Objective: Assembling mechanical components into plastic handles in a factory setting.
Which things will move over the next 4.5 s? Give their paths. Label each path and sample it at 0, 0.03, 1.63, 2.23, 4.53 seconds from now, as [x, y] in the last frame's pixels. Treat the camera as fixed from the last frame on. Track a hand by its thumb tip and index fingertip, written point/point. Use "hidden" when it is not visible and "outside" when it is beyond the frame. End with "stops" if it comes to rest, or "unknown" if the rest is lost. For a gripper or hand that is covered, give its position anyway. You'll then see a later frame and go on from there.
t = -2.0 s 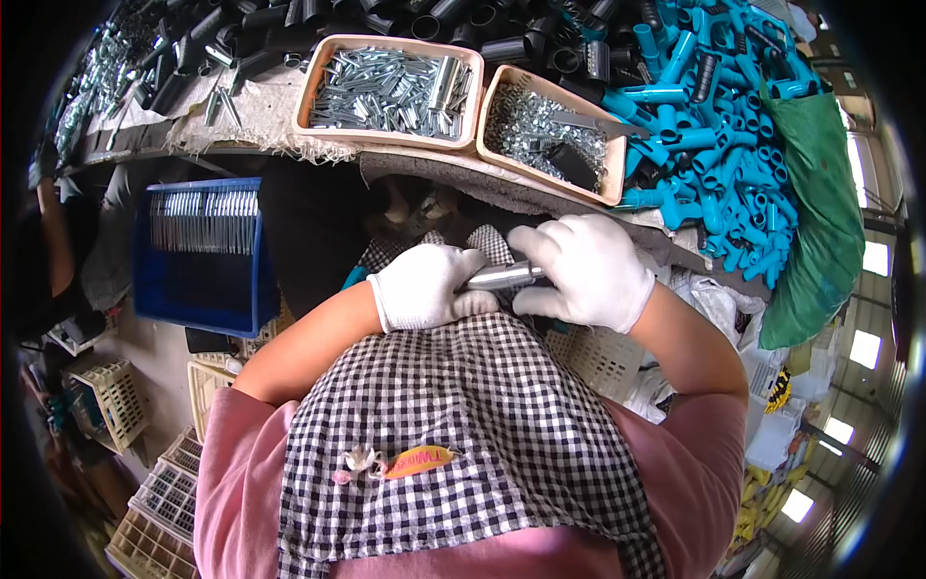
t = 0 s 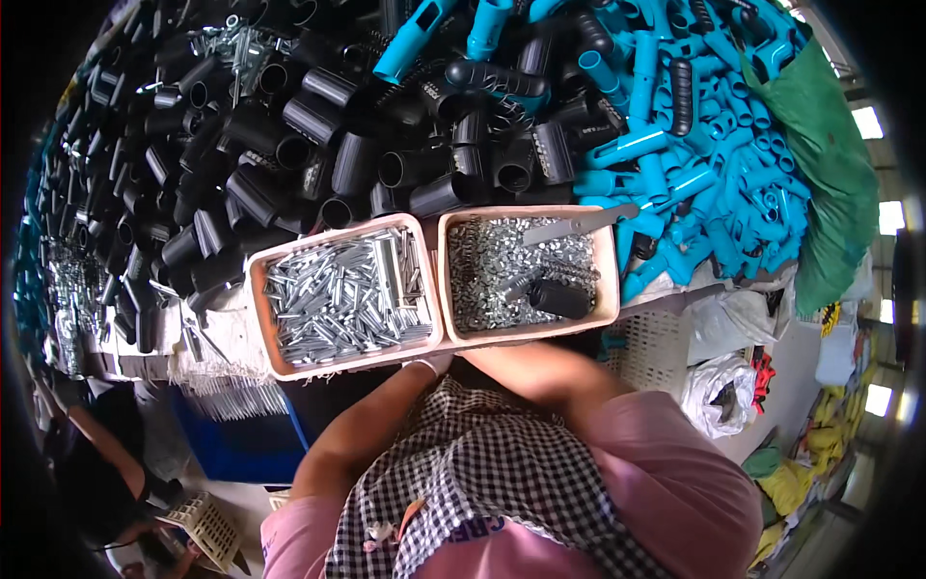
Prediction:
left hand: [454, 338]/[443, 330] [452, 335]/[443, 327] [455, 336]/[447, 331] [455, 330]/[447, 325] [489, 370]/[479, 366]
right hand: [427, 308]/[422, 311] [430, 311]/[426, 314] [402, 344]/[398, 346] [405, 352]/[401, 351] [607, 336]/[616, 328]

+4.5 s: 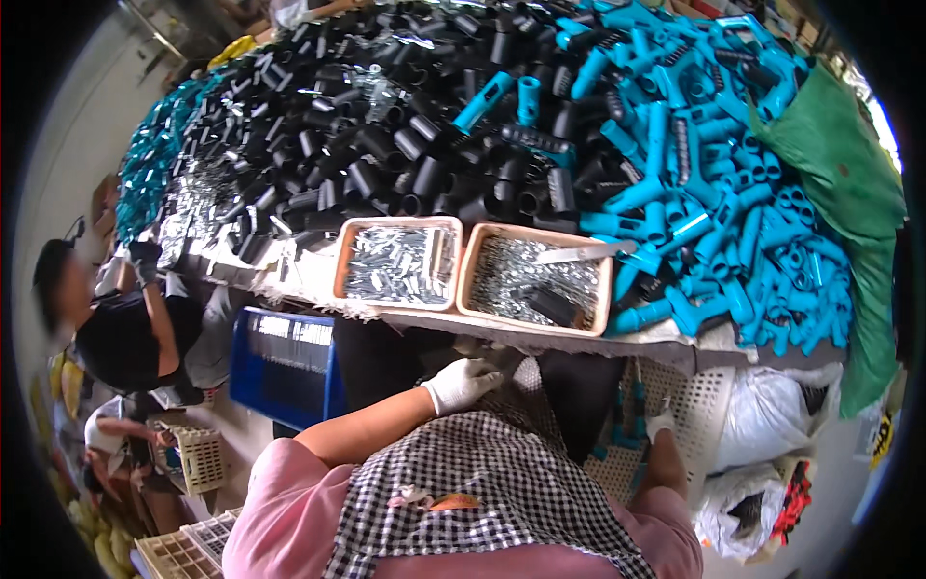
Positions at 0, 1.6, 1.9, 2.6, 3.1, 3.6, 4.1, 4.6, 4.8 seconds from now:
slotted steel tube: [433, 253] hidden [431, 229] [444, 326] [492, 392] [553, 310] [533, 335] [540, 326] [511, 342]
steel inner plunger: hidden hidden hidden [393, 314] [462, 294] [525, 276] [512, 294] [512, 301] hidden
dark coil spring: hidden hidden hidden hidden hidden hidden hidden [412, 218] [446, 317]
left hand: [501, 379]/[497, 379] [397, 108]/[391, 108] [351, 113]/[345, 111] [369, 309]/[373, 304] [516, 190]/[517, 159] [495, 171]/[495, 151] [512, 163]/[516, 149] [424, 201]/[421, 215] [427, 324]/[432, 298]
right hand: [646, 420]/[658, 415] [432, 246]/[432, 223] [412, 222]/[405, 213] [453, 343]/[467, 317] [468, 411]/[480, 374] [582, 332]/[550, 322] [551, 349]/[523, 339] [545, 345]/[546, 321] [534, 356]/[534, 341]

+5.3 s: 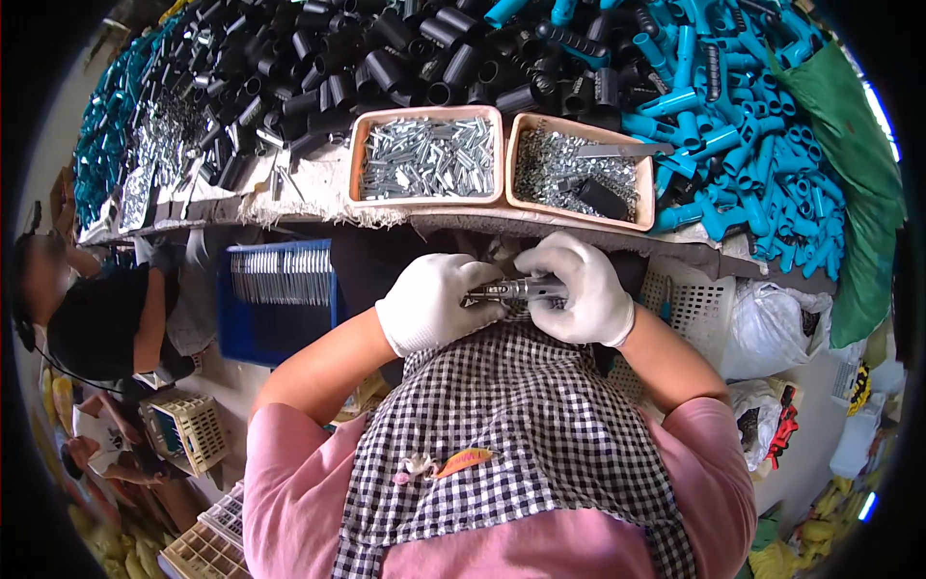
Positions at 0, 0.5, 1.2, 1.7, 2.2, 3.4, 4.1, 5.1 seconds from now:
slotted steel tube: [532, 289] [481, 298] [467, 277] [475, 282] [512, 288] [528, 278] [539, 276] [640, 258]
thin steel firing rod: hidden hidden hidden [335, 267] [436, 264] [463, 257] hidden [596, 207]
left hand: [495, 316]/[498, 276] [472, 326]/[454, 271] [315, 267]/[312, 266] [311, 254]/[314, 252] [398, 244]/[404, 235] [434, 238]/[456, 240] [479, 234]/[495, 245] [635, 120]/[641, 111]
right hand: [535, 299]/[520, 269] [479, 318]/[469, 278] [473, 299]/[471, 270] [483, 298]/[487, 273] [519, 301]/[525, 281] [535, 296]/[543, 268] [544, 293]/[553, 266] [627, 277]/[646, 263]

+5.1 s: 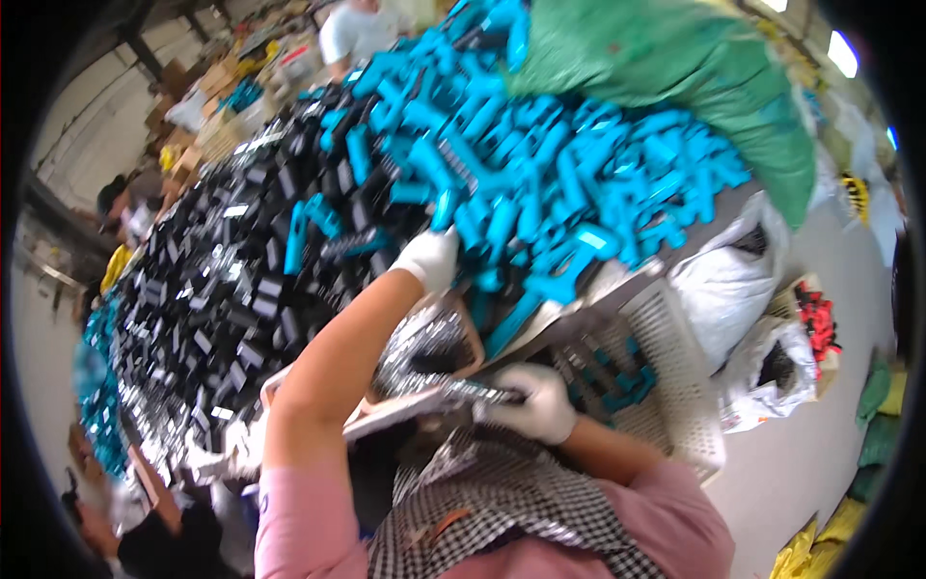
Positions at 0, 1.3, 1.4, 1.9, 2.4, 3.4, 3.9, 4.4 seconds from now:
slotted steel tube: [485, 392] hidden hidden [390, 443] hidden hidden hidden hidden
teal slotted plastic sleeve: hidden [400, 479] [391, 458] [391, 440] [402, 465] [409, 484] [417, 429] [418, 420]
left hand: [443, 259]/[446, 244] [395, 483]/[384, 466] [367, 454]/[357, 436] [315, 402]/[310, 391] [383, 465]/[371, 465] [409, 506]/[387, 479] [388, 386]/[372, 342] [383, 376]/[380, 372]
right hand: [482, 415]/[494, 392] [415, 492]/[408, 465] [411, 477]/[414, 455] [408, 456]/[413, 433] [411, 476]/[418, 455] [430, 495]/[413, 469] [460, 448]/[444, 414] [460, 440]/[446, 406]

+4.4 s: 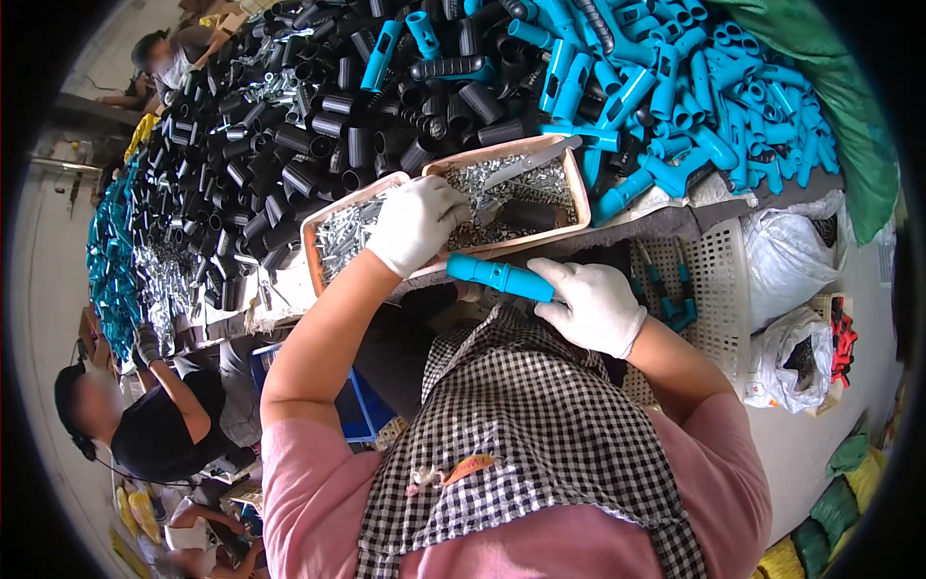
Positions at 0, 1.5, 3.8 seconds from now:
slotted steel tube: hidden [579, 317] [625, 331]
teal slotted plastic sleeve: [501, 276] [523, 243] [584, 262]
black ribbed plastic sleeve: [530, 214] [530, 214] [495, 171]
left hand: [464, 219]/[460, 214] [451, 199]/[447, 200] [472, 167]/[470, 167]
right hand: [539, 311]/[534, 267] [551, 276]/[528, 240] [627, 277]/[573, 264]

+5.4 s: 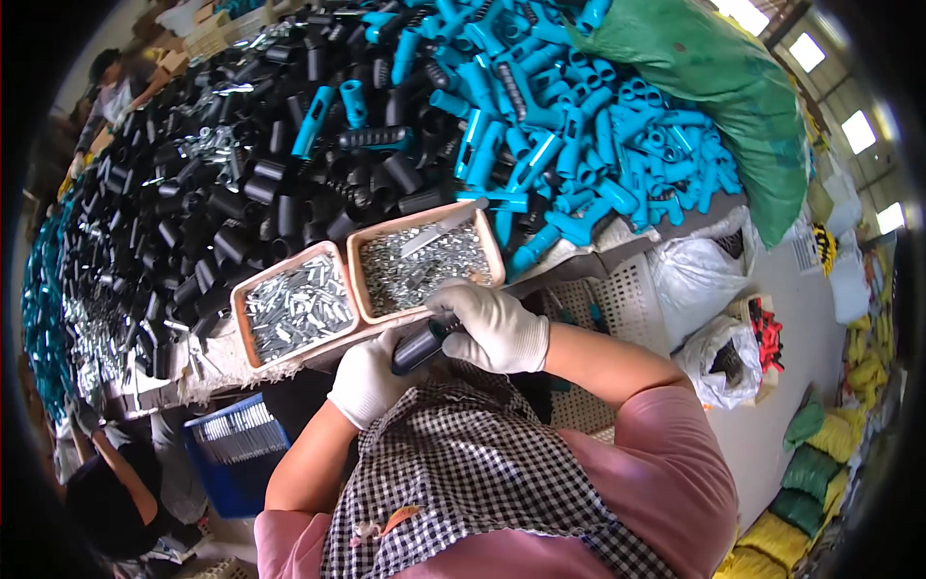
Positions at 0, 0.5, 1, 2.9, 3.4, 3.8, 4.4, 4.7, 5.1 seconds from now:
slotted steel tube: hidden hidden hidden hidden hidden [232, 285] [365, 344] [394, 373] [423, 374]
teal slotted plastic sleeve: hidden hidden hidden hidden hidden [278, 319] [344, 392] [362, 416] hidden
black ribbed plastic sleeve: [418, 347] [453, 354] [442, 369] [368, 363] [408, 404] [323, 356] [315, 392] [312, 405] [309, 422]
teal pistol-grip handle: [574, 229] [572, 230] [543, 340] [414, 311] [460, 387] [376, 403] [315, 446] [322, 458] [258, 428]
dark coil spring: [450, 321] [489, 322] [480, 356] hidden hidden hidden hidden hidden hidden
left hand: [428, 375]/[406, 348] [462, 387]/[445, 352] [419, 384]/[417, 356] [393, 372]/[371, 357] [407, 423]/[396, 402] [254, 327]/[252, 290] [357, 359]/[373, 365] [383, 386]/[392, 400] [402, 397]/[381, 380]
right hand: [443, 352]/[435, 306] [584, 240]/[565, 194] [542, 354]/[510, 330] [477, 310]/[449, 287] [467, 404]/[411, 368] [392, 423]/[355, 363] [405, 266]/[397, 250] [426, 365]/[404, 365] [420, 360]/[425, 356]

